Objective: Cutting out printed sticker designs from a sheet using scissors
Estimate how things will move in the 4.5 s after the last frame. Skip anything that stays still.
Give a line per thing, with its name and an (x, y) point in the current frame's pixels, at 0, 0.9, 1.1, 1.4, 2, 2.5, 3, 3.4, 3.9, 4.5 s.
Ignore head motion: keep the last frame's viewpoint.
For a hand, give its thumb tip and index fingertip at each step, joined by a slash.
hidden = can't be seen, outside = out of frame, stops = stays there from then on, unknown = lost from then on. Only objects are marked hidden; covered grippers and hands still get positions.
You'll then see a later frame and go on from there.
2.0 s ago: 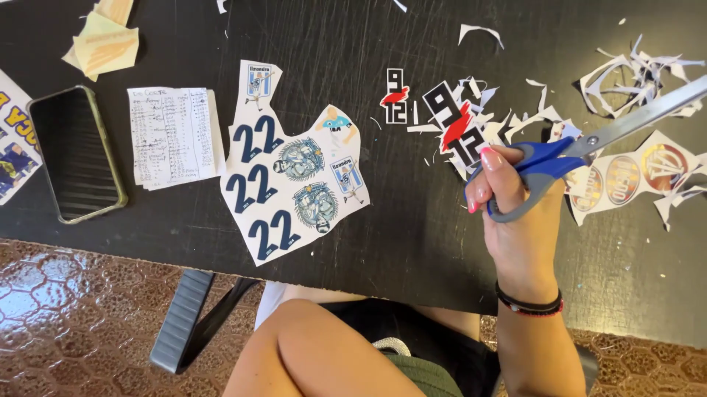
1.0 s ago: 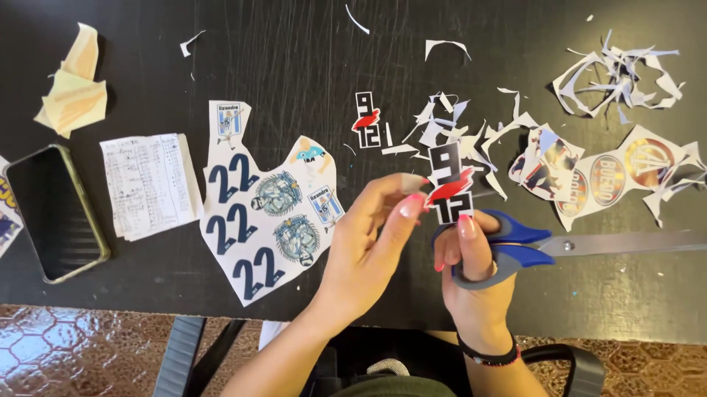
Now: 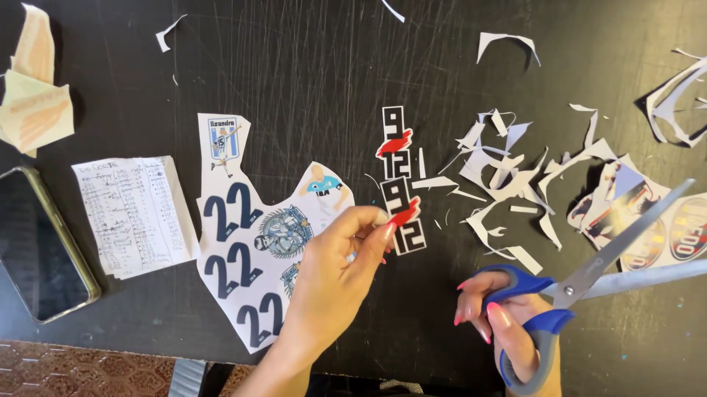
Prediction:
blue and gray handled scissors: (568, 291) (558, 287) (561, 301) (559, 301) (562, 312) (468, 320) (455, 329) (445, 328) (451, 327) (460, 326)
larger black and red 9/12 sticker: (403, 216) (444, 269) (455, 278) (457, 280) (472, 275) (416, 278) (426, 305) (418, 304) (417, 302) (432, 291)
left hand: (387, 230)/(391, 238) (424, 273)/(419, 287) (434, 279)/(431, 290) (436, 284)/(436, 293) (445, 277)/(456, 286) (392, 270)/(410, 281) (408, 291)/(417, 306) (408, 288)/(404, 306) (408, 288)/(405, 307) (426, 293)/(428, 303)
right hand: (493, 306)/(465, 296) (473, 317)/(481, 340) (461, 303)/(464, 322) (460, 302)/(460, 316) (459, 314)/(458, 341) (446, 389)/(441, 383) (437, 396)/(438, 389) (430, 393)/(438, 390) (428, 382)/(443, 383) (443, 392)/(435, 392)

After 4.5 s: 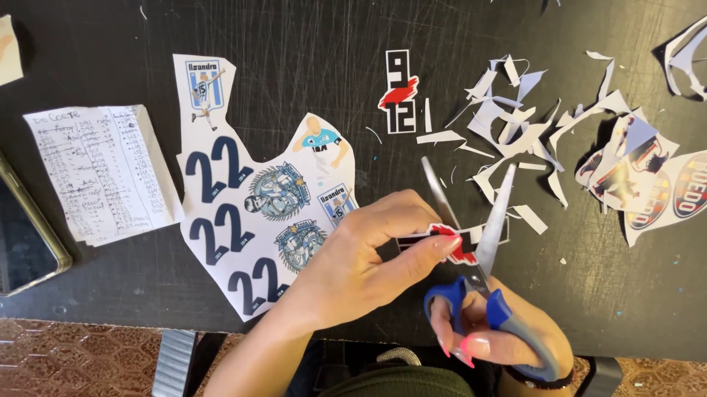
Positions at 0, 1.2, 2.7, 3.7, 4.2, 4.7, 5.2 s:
blue and gray handled scissors: (476, 280) (467, 293) (483, 279) stops
larger black and red 9/12 sticker: (453, 241) (442, 279) (468, 273) stops
left hand: (447, 243)/(447, 255) (441, 273)/(386, 292) (466, 275)/(462, 298) (470, 277)/(467, 293) (473, 276)/(459, 310) (472, 279)/(465, 310) (470, 274)/(441, 314)
right hand: (463, 346)/(447, 348) (464, 365)/(448, 356) (413, 311)/(415, 318) (416, 305)/(418, 301) (416, 305)/(419, 295) (416, 304)/(419, 291) (417, 299)/(424, 305)

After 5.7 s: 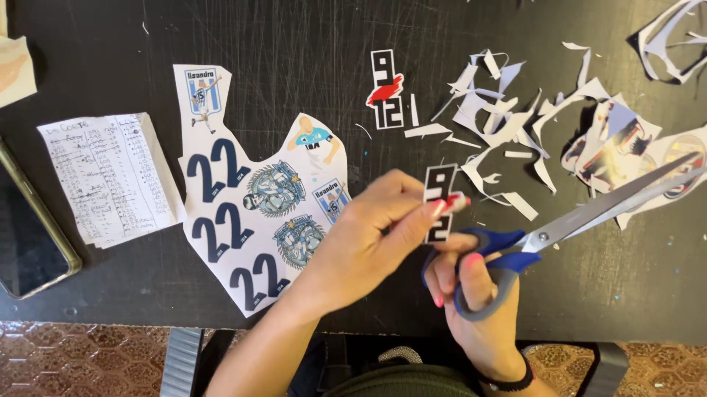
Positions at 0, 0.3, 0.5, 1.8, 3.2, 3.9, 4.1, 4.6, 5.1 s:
blue and gray handled scissors: (541, 237) (547, 252) (532, 258) (541, 248) (433, 250) stops
larger black and red 9/12 sticker: (440, 204) (444, 213) (426, 224) (409, 210) (400, 173) (401, 174) stops
left hand: (436, 215)/(441, 232) (443, 214)/(431, 237) (435, 201)/(410, 231) (404, 187)/(392, 173) (402, 203)/(391, 226) (404, 204)/(400, 220) (404, 207)/(383, 233) (402, 207)/(389, 232) (402, 208)/(400, 228)
right hand: (466, 256)/(448, 266) (445, 245)/(452, 264) (433, 252)/(438, 276) (449, 246)/(439, 248) (390, 288)/(410, 311) stops

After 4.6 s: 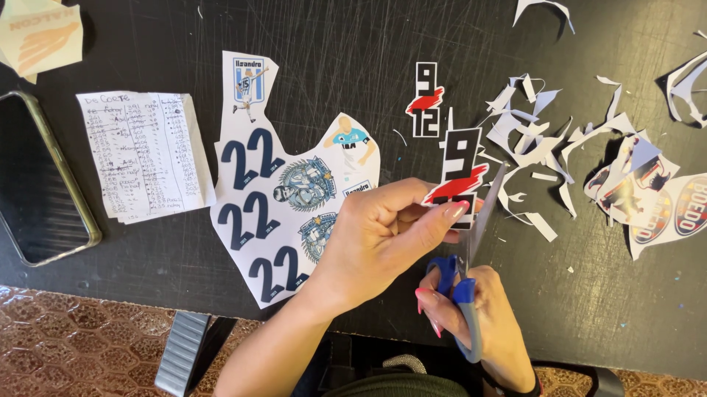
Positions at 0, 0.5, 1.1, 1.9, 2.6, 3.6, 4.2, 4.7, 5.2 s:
blue and gray handled scissors: (463, 262) (463, 262) (464, 263) (464, 261) (463, 261) (462, 258) (462, 256) (461, 255) (564, 242)
left hand: (455, 213)/(437, 237) (455, 214)/(448, 233) (456, 217)/(454, 232) (455, 216)/(432, 241) (460, 220)/(446, 240) (461, 221)/(462, 229) (460, 218)/(459, 232) (462, 219)/(425, 244) (462, 209)/(460, 214)
right hand: (417, 292)/(432, 316) (416, 291)/(432, 318) (418, 293)/(437, 319) (417, 287)/(437, 320) (415, 282)/(433, 317) (415, 276)/(440, 324) (415, 274)/(434, 322) (415, 274)/(444, 328) (481, 252)/(454, 252)

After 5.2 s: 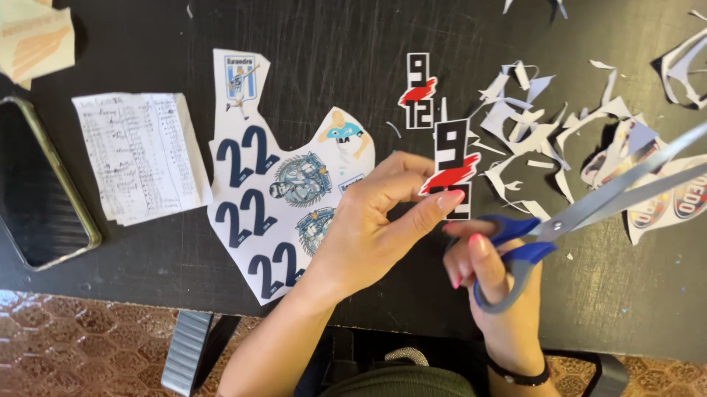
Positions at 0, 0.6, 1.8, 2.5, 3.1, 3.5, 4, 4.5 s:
blue and gray handled scissors: (555, 227) (634, 226) (454, 264) (451, 270) (471, 271) (484, 283) (701, 299) outside
larger black and red 9/12 sticker: (451, 174) (472, 191) (424, 148) (459, 183) (471, 207) (478, 186) (654, 48) (646, 167)
left hand: (450, 198)/(449, 204) (468, 216)/(457, 241) (433, 188)/(451, 186) (461, 213)/(472, 215) (470, 232)/(467, 229) (480, 215)/(466, 220) (634, 68)/(597, 100) (660, 189)/(661, 174)
right hand: (472, 241)/(448, 243) (542, 214)/(514, 235) (456, 329)/(431, 346) (441, 331)/(435, 355) (458, 330)/(447, 352) (475, 346)/(474, 373) (664, 354)/(593, 359) (629, 237)/(647, 203)

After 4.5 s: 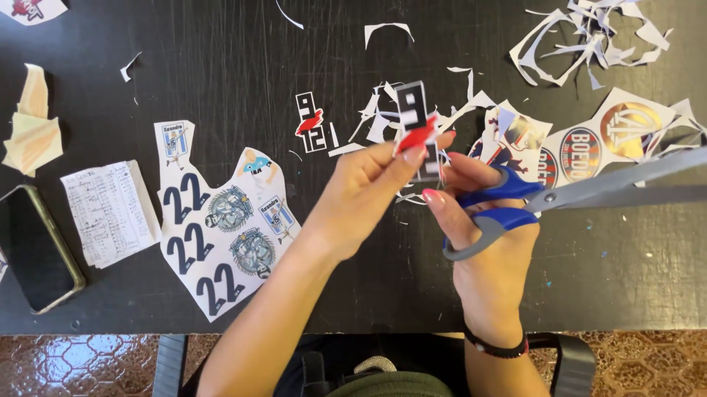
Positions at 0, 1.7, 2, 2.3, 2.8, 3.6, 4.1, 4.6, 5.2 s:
blue and gray handled scissors: (548, 198) hidden hidden (382, 227) (362, 234) stops
larger black and red 9/12 sticker: (418, 136) (310, 144) (303, 141) (299, 149) (308, 154) (316, 159) (317, 159) stops
left hand: (418, 150)/(445, 139) (313, 161)/(296, 195) (306, 160)/(311, 181) (294, 169)/(315, 160) (305, 175)/(307, 199) (310, 180)/(326, 189) (310, 181)/(322, 196) (311, 183)/(323, 196) (314, 184)/(320, 202)

